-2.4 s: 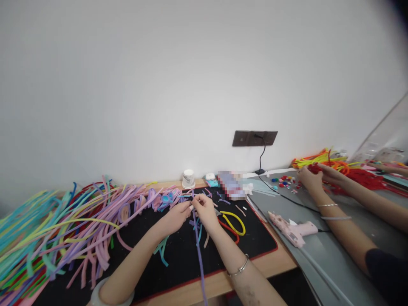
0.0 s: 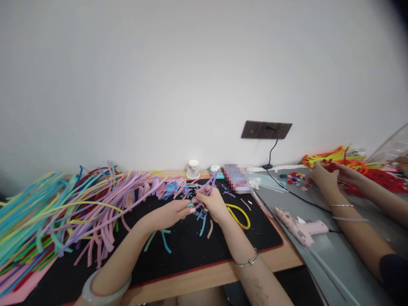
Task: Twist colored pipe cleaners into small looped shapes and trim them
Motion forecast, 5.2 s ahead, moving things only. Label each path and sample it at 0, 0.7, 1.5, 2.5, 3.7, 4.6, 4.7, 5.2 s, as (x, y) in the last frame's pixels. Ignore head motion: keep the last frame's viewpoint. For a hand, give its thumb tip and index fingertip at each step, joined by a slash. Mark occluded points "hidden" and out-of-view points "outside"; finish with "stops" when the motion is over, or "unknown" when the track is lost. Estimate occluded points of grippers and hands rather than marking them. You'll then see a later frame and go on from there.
bunch of mint green pipe cleaners: (153, 235) (190, 201) (191, 201) (191, 200) hidden (190, 200) (190, 200) hidden
left hand: (195, 209)/(190, 217) (194, 203)/(194, 205) (191, 202)/(188, 211) (192, 202)/(190, 206) (189, 202)/(187, 213) (193, 203)/(191, 207) stops
right hand: (194, 194)/(196, 194) (198, 188)/(203, 191) (200, 186)/(202, 191) (199, 188)/(203, 191) stops

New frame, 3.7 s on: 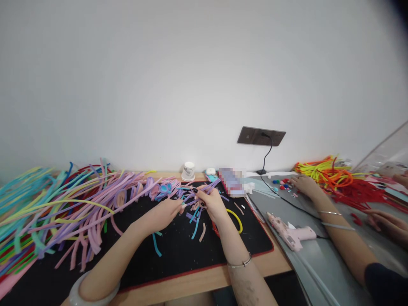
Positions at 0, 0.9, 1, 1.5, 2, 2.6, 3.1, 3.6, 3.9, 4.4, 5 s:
bunch of mint green pipe cleaners: hidden (184, 203) (184, 203) hidden hidden (150, 235) (153, 239) (157, 240) (164, 234) (167, 232) (178, 235)
left hand: (183, 204)/(180, 215) (186, 205)/(185, 210) (186, 205)/(185, 209) (186, 203)/(184, 208) (183, 203)/(183, 212) (188, 200)/(185, 214) (190, 207)/(183, 218) (192, 203)/(184, 216) (192, 199)/(188, 212) (194, 200)/(190, 212) (198, 206)/(194, 215)
right hand: (195, 191)/(196, 191) (190, 192)/(193, 196) (190, 192)/(193, 196) (192, 191)/(195, 195) (192, 192)/(195, 195) (196, 190)/(194, 190) (185, 199)/(189, 208) (190, 191)/(195, 202) stops

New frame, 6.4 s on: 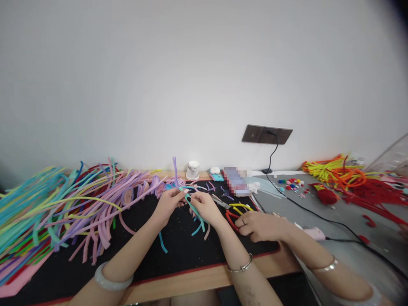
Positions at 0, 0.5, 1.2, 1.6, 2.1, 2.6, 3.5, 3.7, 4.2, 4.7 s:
right hand: (188, 198)/(188, 207) (192, 197)/(194, 206) (193, 197)/(190, 201) (192, 199)/(190, 201) (193, 197)/(189, 196) (194, 196)/(192, 199) (191, 200)/(192, 206) (191, 201)/(193, 207) (188, 200)/(189, 211) (183, 204)/(183, 213)

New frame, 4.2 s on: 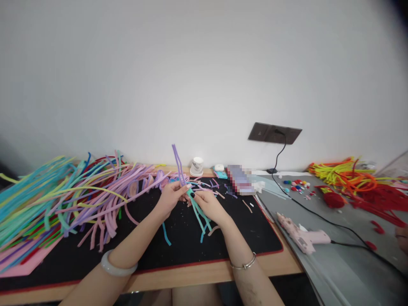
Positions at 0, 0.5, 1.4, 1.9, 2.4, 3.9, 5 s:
purple pipe cleaner: (179, 167) (179, 165) (175, 164) (172, 162) (184, 167) (182, 165) (208, 181)
bunch of mint green pipe cleaners: (199, 212) (198, 214) (194, 206) (189, 203) (192, 214) (193, 206) (184, 232)
left hand: (191, 186)/(185, 193) (191, 185)/(184, 193) (186, 182)/(181, 191) (183, 179)/(179, 187) (194, 187)/(187, 196) (189, 184)/(182, 192) (202, 205)/(197, 217)
right hand: (192, 196)/(193, 206) (188, 199)/(188, 208) (187, 204)/(191, 209) (186, 208)/(191, 214) (192, 196)/(185, 208) (185, 205)/(190, 213) (193, 195)/(194, 195)

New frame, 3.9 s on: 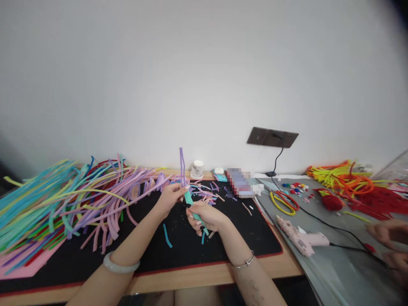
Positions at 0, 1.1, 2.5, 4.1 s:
purple pipe cleaner: (182, 168) (208, 184) (208, 185) (204, 189)
bunch of mint green pipe cleaners: (193, 208) (185, 234) (168, 225) (175, 227)
left hand: (190, 187)/(183, 195) (202, 208)/(197, 219) (196, 209)/(185, 215) (200, 202)/(194, 213)
right hand: (185, 207)/(190, 216) (194, 197)/(195, 198) (195, 203)/(198, 201) (196, 194)/(200, 201)

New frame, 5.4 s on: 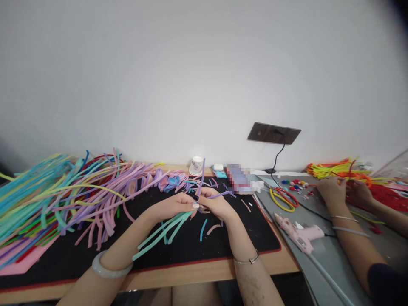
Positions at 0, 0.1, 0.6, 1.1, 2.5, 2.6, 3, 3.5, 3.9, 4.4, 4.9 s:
purple pipe cleaner: (203, 189) (203, 189) (201, 188) (200, 182) (199, 191) (198, 191) (188, 184) (175, 174) (187, 188) (187, 185) (186, 182)
bunch of mint green pipe cleaners: (170, 226) (170, 226) (179, 229) (183, 223) (194, 231) (195, 230) (201, 210) (189, 194) (186, 220) (194, 217) (193, 213)
left hand: (200, 205)/(191, 219) (201, 205)/(191, 220) (200, 203)/(193, 215) (199, 195)/(196, 206) (200, 203)/(192, 204) (200, 203)/(193, 203) (194, 187)/(189, 189) (181, 175)/(176, 178) (192, 191)/(188, 192) (194, 191)/(188, 194) (191, 187)/(184, 191)
right hand: (195, 198)/(199, 201) (194, 198)/(201, 203) (196, 197)/(200, 203) (198, 187)/(205, 196) (193, 195)/(200, 202) (193, 195)/(200, 201) (204, 184)/(210, 192) (198, 191)/(204, 198) (206, 183)/(203, 194) unknown

